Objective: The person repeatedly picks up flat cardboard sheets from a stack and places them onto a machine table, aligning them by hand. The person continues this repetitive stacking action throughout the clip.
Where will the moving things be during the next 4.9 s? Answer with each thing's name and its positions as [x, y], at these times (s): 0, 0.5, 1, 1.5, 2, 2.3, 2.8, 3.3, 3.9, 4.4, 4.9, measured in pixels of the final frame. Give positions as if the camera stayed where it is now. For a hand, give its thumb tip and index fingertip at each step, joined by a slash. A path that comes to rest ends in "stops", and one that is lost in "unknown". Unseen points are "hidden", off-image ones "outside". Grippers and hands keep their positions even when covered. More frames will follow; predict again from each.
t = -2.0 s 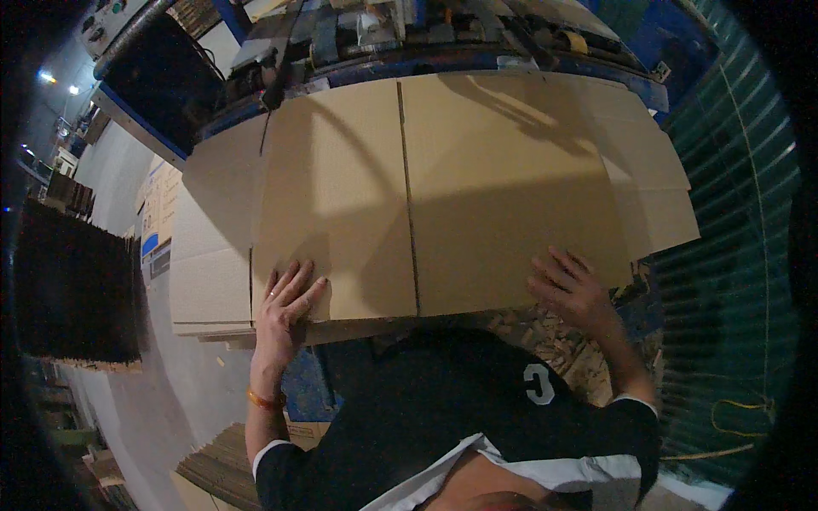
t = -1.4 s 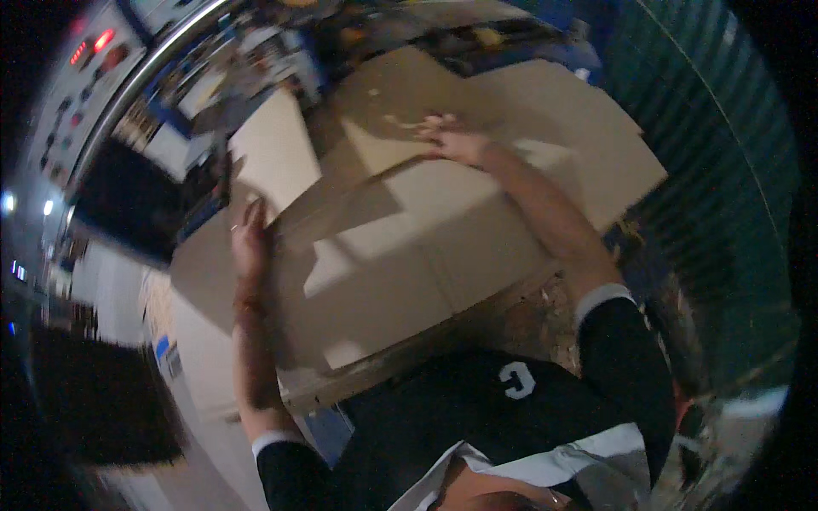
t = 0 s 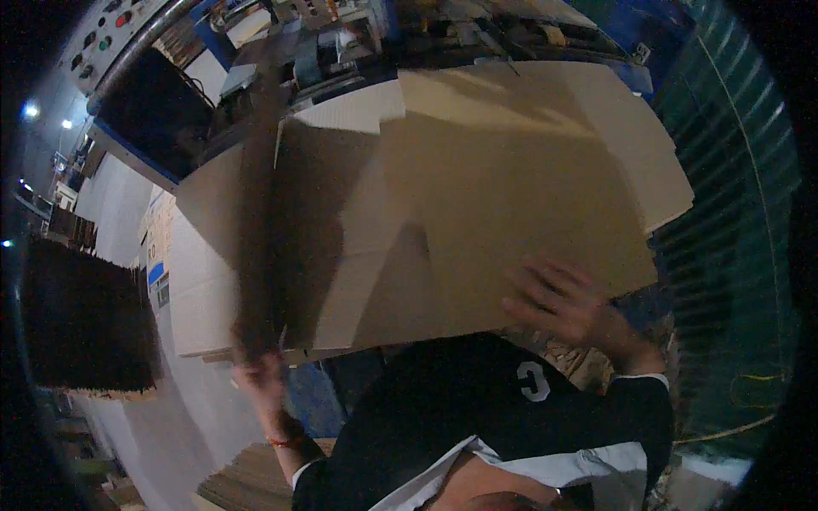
flat cardboard sheet: [415, 217] [420, 179] [401, 134] [388, 91] [437, 25] hidden hidden hidden hidden hidden hidden
flat cardboard sheet: [204, 262] [204, 262] [204, 262] [204, 262] [460, 167] [457, 174] [430, 156] [426, 199] [409, 124] [390, 97] [384, 79]
left hand: [270, 341]/[257, 312] [319, 303]/[329, 272] [298, 248]/[304, 213] [299, 148]/[295, 114] [189, 288]/[170, 293] [186, 299]/[172, 311] [170, 319]/[165, 308] [315, 323]/[327, 296] [318, 234]/[323, 193] [296, 142]/[297, 113] [258, 225]/[233, 199]
right hand: [531, 314]/[510, 298] [521, 279]/[510, 226] [501, 215]/[485, 180] [456, 122]/[447, 96] [630, 163]/[650, 156] [632, 185]/[654, 181] [709, 104]/[710, 94] [542, 307]/[528, 295] [534, 185]/[517, 148] [482, 117]/[474, 91] [438, 97]/[454, 63]

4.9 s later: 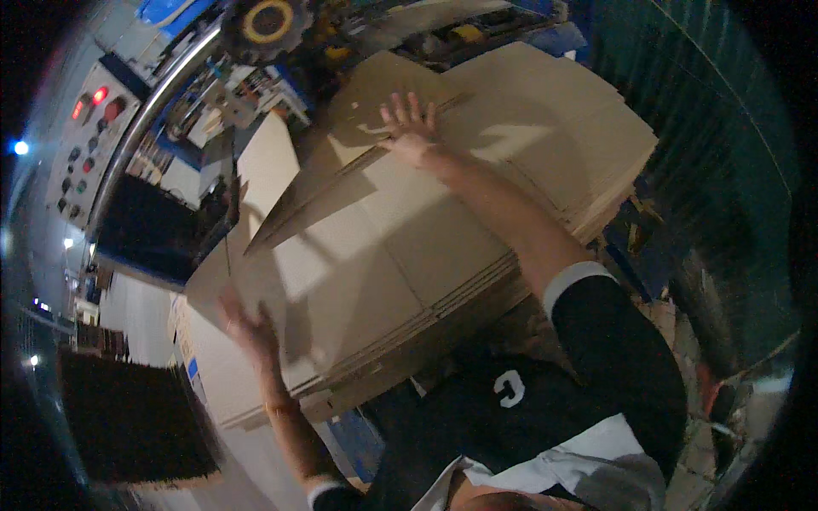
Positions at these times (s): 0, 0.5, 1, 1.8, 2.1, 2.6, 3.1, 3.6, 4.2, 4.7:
flat cardboard sheet: [326, 147] [356, 76] hidden hidden hidden hidden hidden hidden hidden hidden
flat cardboard sheet: [383, 243] [397, 216] [340, 258] [351, 263] [340, 236] [365, 220] [369, 221] [343, 207] [313, 145] hidden
flat cardboard sheet: hidden hidden [387, 319] [387, 319] [387, 319] [387, 319] [387, 319] [387, 319] [387, 319] [346, 263]
left hand: [260, 307]/[232, 291] [248, 398]/[236, 410] [216, 390]/[202, 403] [323, 371]/[326, 343] [308, 346]/[306, 317] [248, 288]/[242, 283] [260, 274]/[253, 274] [326, 322]/[298, 284] [288, 226]/[250, 211] [243, 376]/[226, 395]
right hand: [379, 145]/[382, 107] [581, 162]/[604, 142] [650, 92]/[646, 89] [522, 304]/[501, 299] [497, 269]/[467, 246] [511, 99]/[512, 107] [495, 99]/[510, 105] [519, 224]/[497, 176] [451, 141]/[440, 114] [608, 158]/[619, 141]

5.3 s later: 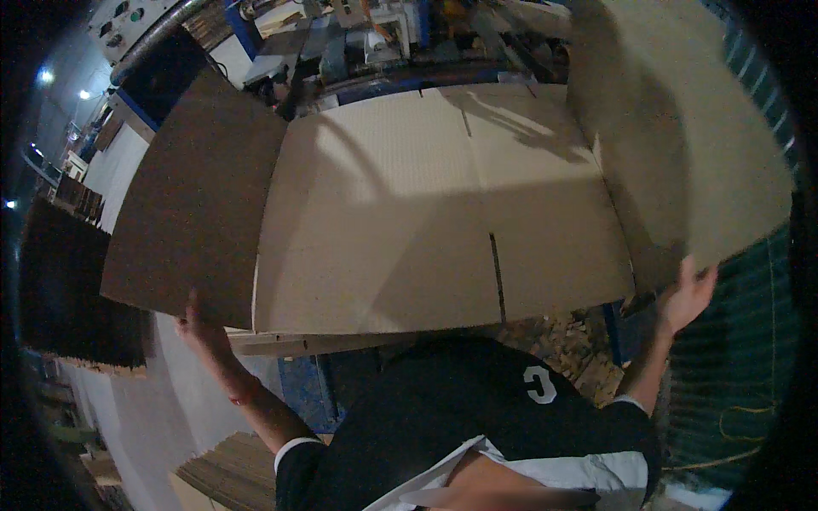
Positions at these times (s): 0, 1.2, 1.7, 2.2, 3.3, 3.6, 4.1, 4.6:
flat cardboard sheet: [441, 211] [416, 66] hidden hidden hidden hidden hidden hidden
flat cardboard sheet: hidden [425, 201] [424, 199] [425, 193] [430, 162] [413, 102] [457, 29] hidden
flat cardboard sheet: hidden hidden hidden [423, 294] [423, 294] [423, 294] [460, 188] [434, 203]
left hand: [191, 297]/[184, 284] [330, 149]/[314, 110] [207, 288]/[185, 302] [152, 323]/[145, 326] [323, 259]/[335, 223] [332, 157]/[334, 119] [195, 304]/[177, 313] [186, 295]/[172, 322]
right hand: [686, 260]/[700, 241] [519, 139]/[519, 112] [652, 214]/[668, 208] [698, 199]/[705, 192] [533, 244]/[521, 202] [491, 148]/[483, 117] [651, 227]/[675, 230] [682, 209]/[692, 206]

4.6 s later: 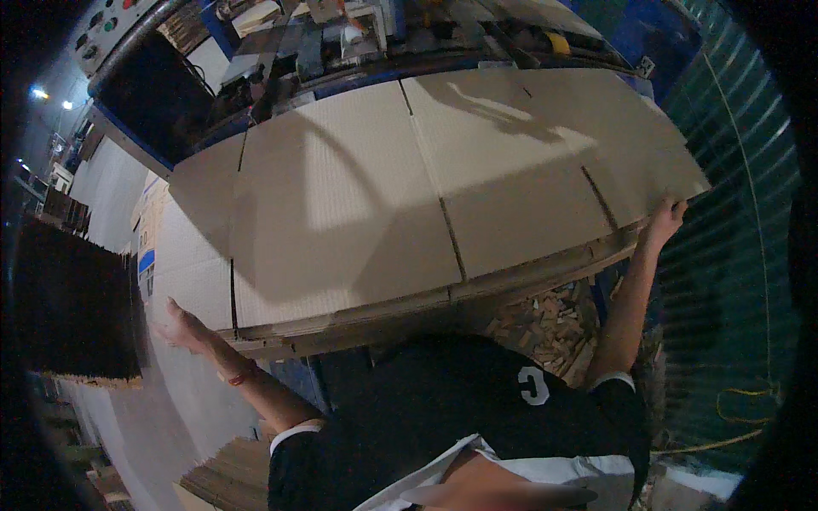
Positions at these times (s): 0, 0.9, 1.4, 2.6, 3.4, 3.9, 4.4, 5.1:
flat cardboard sheet: [409, 192] [406, 200] [408, 169] [415, 153] hidden hidden hidden hidden
flat cardboard sheet: hidden [196, 247] [196, 247] [196, 247] [396, 194] [399, 178] [421, 209] [394, 114]
left hand: [171, 298]/[159, 327] [320, 313]/[333, 282] [278, 265]/[267, 226] [329, 270]/[302, 210] [211, 312]/[187, 321] [148, 311]/[146, 304] [307, 323]/[314, 290] [301, 195]/[312, 154]
right hand: [668, 191]/[678, 189] [538, 294]/[522, 275] [588, 148]/[580, 141] [547, 227]/[546, 178] [639, 215]/[657, 210] [688, 173]/[686, 164] [538, 299]/[526, 288] [510, 174]/[504, 136]

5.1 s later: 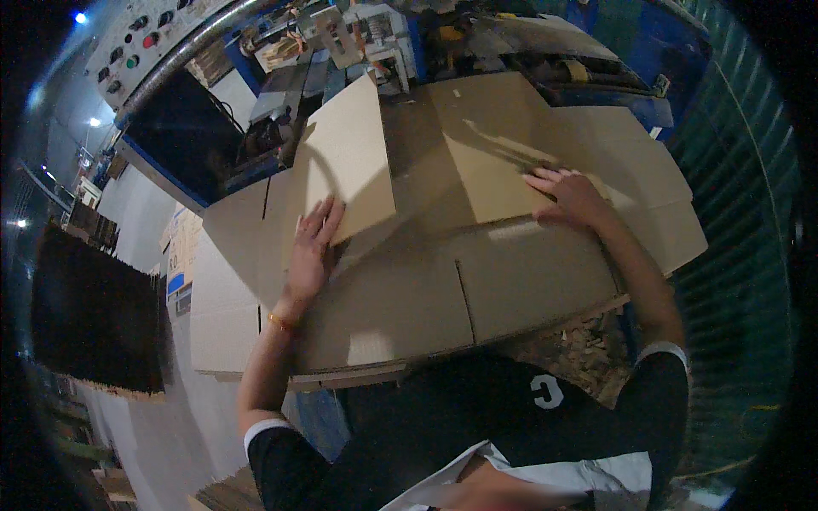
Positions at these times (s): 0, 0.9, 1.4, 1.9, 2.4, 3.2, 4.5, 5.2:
flat cardboard sheet: [428, 275] [458, 231] [429, 225] [436, 271] [430, 216] [420, 84] hidden hidden
flat cardboard sheet: hidden hidden [424, 303] [424, 303] [424, 303] [424, 303] [435, 254] [440, 209]
left hand: [333, 242]/[343, 204] [215, 334]/[205, 338] [145, 332]/[139, 327] [312, 373]/[308, 345] [343, 319]/[359, 285] [250, 249]/[222, 236] [336, 369]/[346, 339] [379, 329]/[390, 298]
right hand: [536, 218]/[530, 179] [652, 243]/[675, 242] [698, 196]/[701, 191] [580, 341]/[569, 328] [561, 279]/[553, 237] [610, 208]/[632, 181] [565, 339]/[551, 323] [579, 267]/[570, 224]

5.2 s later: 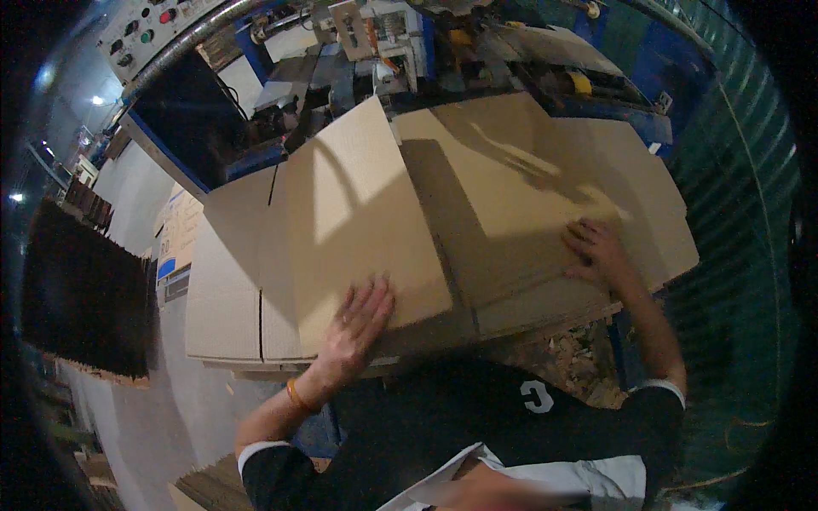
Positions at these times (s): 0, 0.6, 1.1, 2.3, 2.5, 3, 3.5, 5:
flat cardboard sheet: [441, 211] [423, 126] hidden hidden hidden hidden hidden hidden
flat cardboard sheet: [230, 268] [230, 268] [446, 231] [439, 250] [434, 226] [425, 122] hidden hidden
flat cardboard sheet: hidden hidden hidden [230, 271] [230, 271] [230, 271] [433, 245] [435, 245]
left hand: [379, 322]/[393, 293] [351, 167]/[345, 132] [210, 326]/[192, 329] [351, 346]/[368, 325] [345, 321]/[363, 297] [350, 176]/[343, 139] [226, 322]/[203, 330] [325, 339]/[340, 307]
right hand: [573, 275]/[567, 234] [518, 170]/[521, 156] [637, 258]/[666, 257] [541, 346]/[525, 330] [536, 316]/[527, 286] [507, 178]/[512, 147] [639, 260]/[659, 250] [552, 329]/[547, 297]

